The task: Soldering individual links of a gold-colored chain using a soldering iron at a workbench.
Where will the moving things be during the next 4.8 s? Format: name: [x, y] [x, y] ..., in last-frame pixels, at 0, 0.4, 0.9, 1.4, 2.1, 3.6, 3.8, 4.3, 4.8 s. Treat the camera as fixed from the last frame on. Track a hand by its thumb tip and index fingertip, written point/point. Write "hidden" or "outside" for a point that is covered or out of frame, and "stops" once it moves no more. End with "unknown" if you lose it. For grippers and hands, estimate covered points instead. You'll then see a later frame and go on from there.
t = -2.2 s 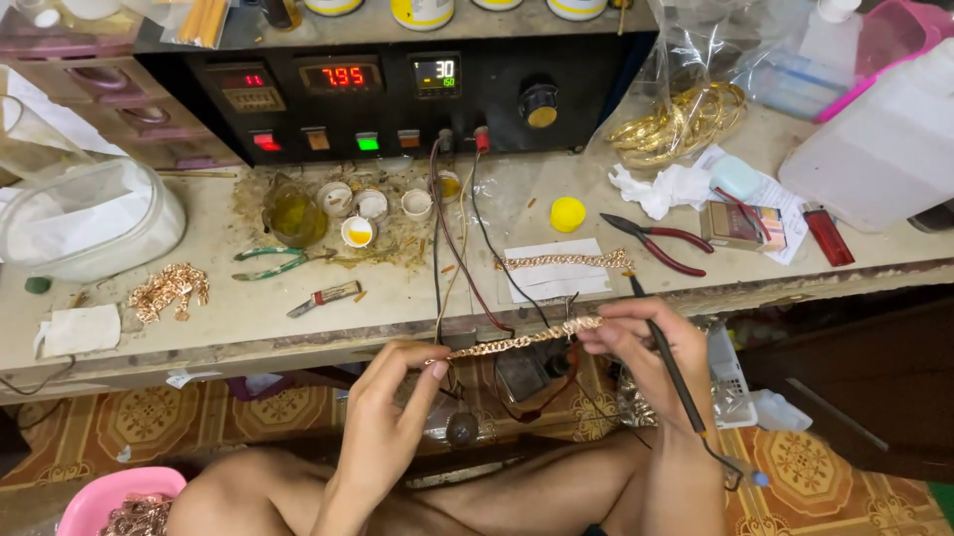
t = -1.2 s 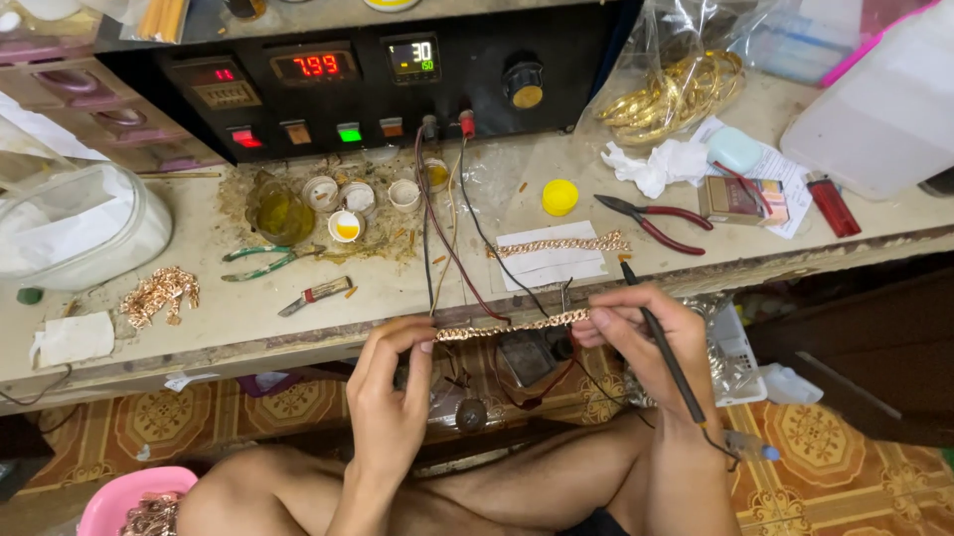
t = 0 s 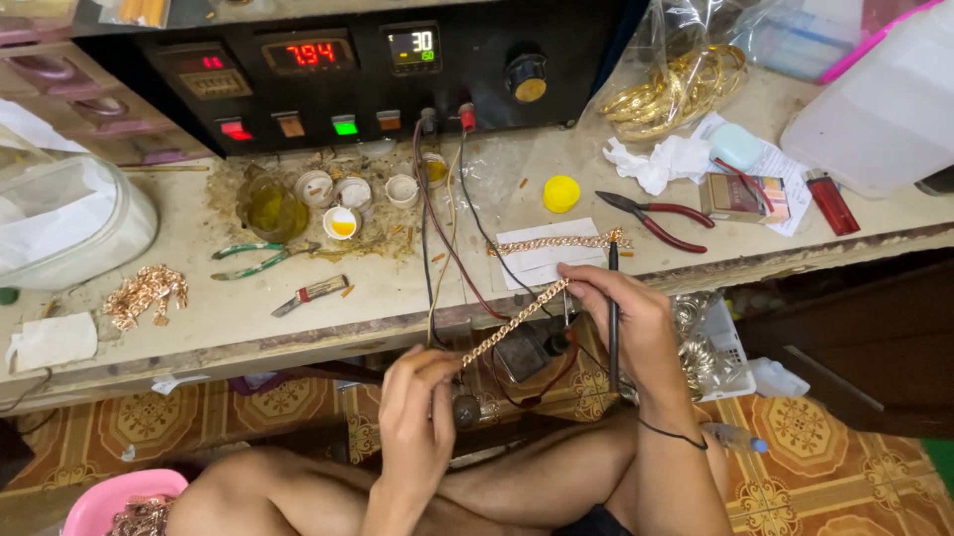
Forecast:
gold-colored link chain: [514, 322] [516, 331] [509, 336] [512, 340] [532, 343] [543, 331] [539, 338] [528, 341] [541, 341]
black corded soldering pen: [613, 316] [625, 318] [580, 329] [603, 336] [636, 314] [374, 187] [362, 187] [356, 191] [369, 189]
left hand: [444, 377]/[455, 365] [453, 395]/[465, 387] [449, 391]/[457, 380] [458, 400]/[460, 379] [497, 405]/[503, 397] [498, 414]/[504, 405] [505, 440]/[503, 446] [491, 442]/[500, 423] [493, 425]/[501, 395]
right hand: [573, 288]/[566, 272] [581, 290]/[581, 263] [537, 328]/[532, 297] [558, 315]/[551, 290] [606, 279]/[602, 259] [341, 198]/[349, 216] [329, 198]/[345, 214] [324, 206]/[340, 217] [329, 204]/[338, 208]

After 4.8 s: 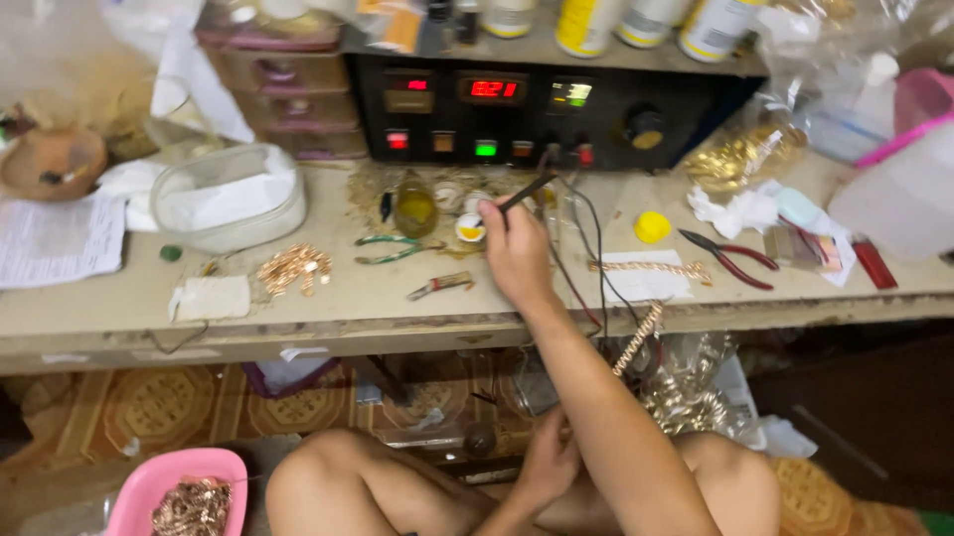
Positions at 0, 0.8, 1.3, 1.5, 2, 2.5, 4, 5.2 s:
gold-colored link chain: [630, 350] [613, 363] [631, 366] [639, 367] [653, 365] stops
black corded soldering pen: [517, 198] [761, 376] [727, 422] [716, 446] [728, 450] stops
left hand: [582, 423]/[588, 397] [586, 428]/[591, 416] [609, 438]/[608, 430] [618, 445]/[619, 433] [629, 441]/[631, 434] [627, 442]/[629, 434] [634, 443]/[635, 435] [636, 445]/[637, 437]
right hand: [485, 206]/[482, 212] [713, 356]/[705, 344] [665, 421]/[664, 420] [652, 441]/[655, 437] [659, 441]/[664, 440] stops

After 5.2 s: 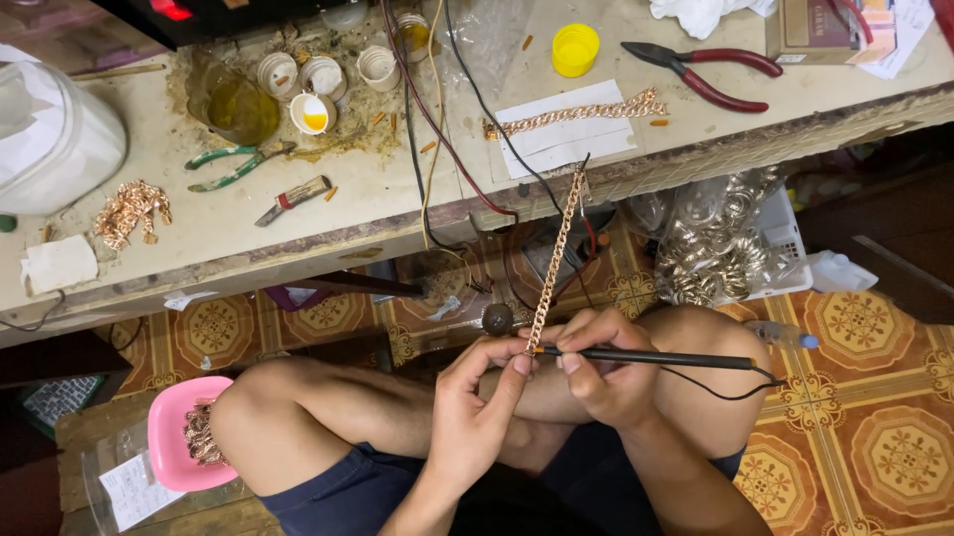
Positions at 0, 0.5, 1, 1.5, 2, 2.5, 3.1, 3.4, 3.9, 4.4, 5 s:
right hand: [564, 352]/[568, 348] [565, 357]/[571, 351] [568, 355]/[573, 347] [570, 354]/[574, 346] [569, 353]/[572, 348] [566, 355]/[570, 347] [579, 346]/[586, 341] [578, 349]/[587, 344] [578, 345]/[585, 342] stops

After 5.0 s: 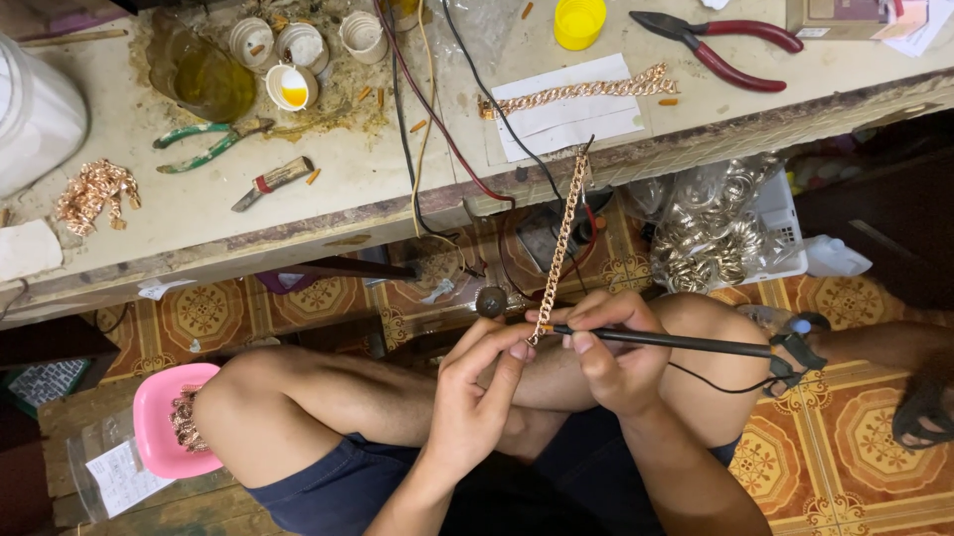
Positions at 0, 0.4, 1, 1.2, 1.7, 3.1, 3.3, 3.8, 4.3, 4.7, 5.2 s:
black corded soldering pen: [659, 339] [660, 339] [659, 342] [659, 344] [660, 344] [660, 345] [655, 355] stops

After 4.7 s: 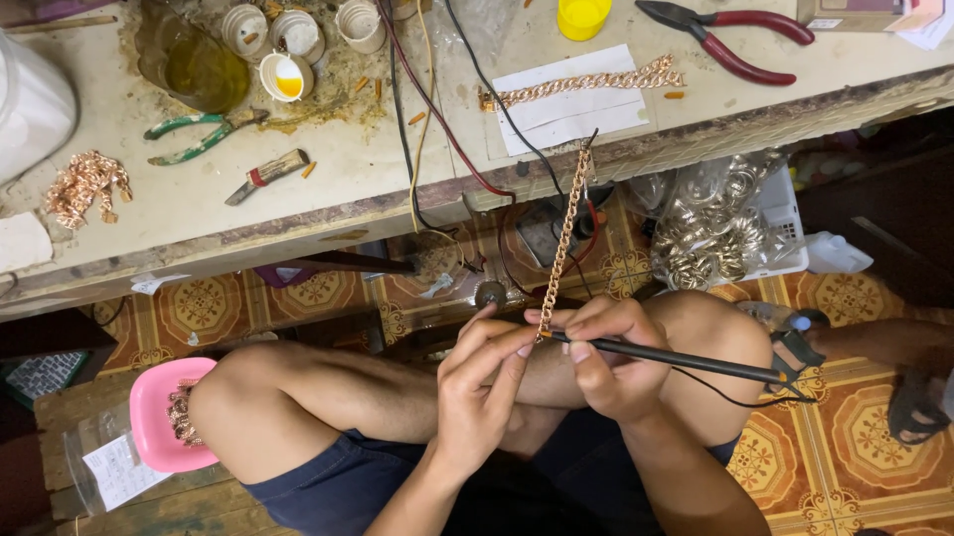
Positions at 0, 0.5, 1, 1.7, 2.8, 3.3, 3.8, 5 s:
gold-colored link chain: [563, 246] [562, 245] [563, 245] [564, 243] [564, 244] [564, 244] [559, 247] [571, 207]
black corded soldering pen: [663, 356] [662, 357] [660, 357] [658, 354] [661, 355] [660, 356] [679, 350] [288, 21]
left hand: [528, 346]/[541, 332] [528, 347]/[541, 330] [530, 347]/[542, 332] [531, 350]/[543, 333] [531, 347]/[545, 332] [531, 348]/[543, 332] [527, 351]/[539, 336] [518, 317]/[525, 309]
right hand: [575, 349]/[576, 335] [573, 347]/[578, 334] [569, 344]/[574, 335] [567, 340]/[576, 334] [572, 344]/[576, 334] [567, 340]/[573, 332] [593, 325]/[593, 318] [239, 59]/[272, 75]

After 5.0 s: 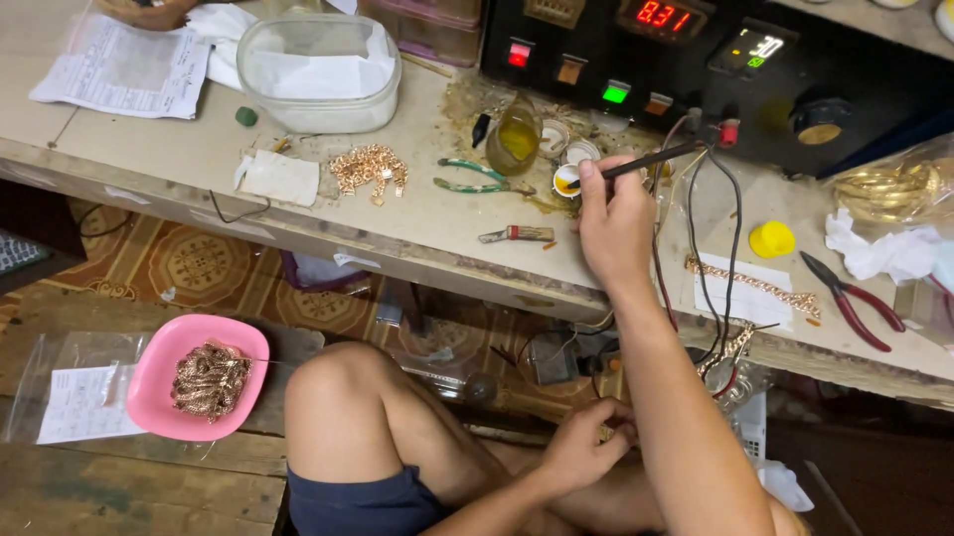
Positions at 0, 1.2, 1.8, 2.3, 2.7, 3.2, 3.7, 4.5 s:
gold-colored link chain: [713, 362] [700, 387] [714, 389] [713, 389] [714, 388] [716, 388] [716, 389] [708, 391]
black corded soldering pen: [638, 164] [785, 483] stops
left hand: [628, 428]/[634, 424] [646, 447]/[667, 430] [657, 456]/[688, 440] [658, 454]/[685, 439] [661, 452]/[685, 438] [662, 448]/[688, 437] [660, 450]/[688, 438] [655, 457]/[680, 443]
right hand: [588, 165]/[588, 180] [726, 457]/[724, 452] stops

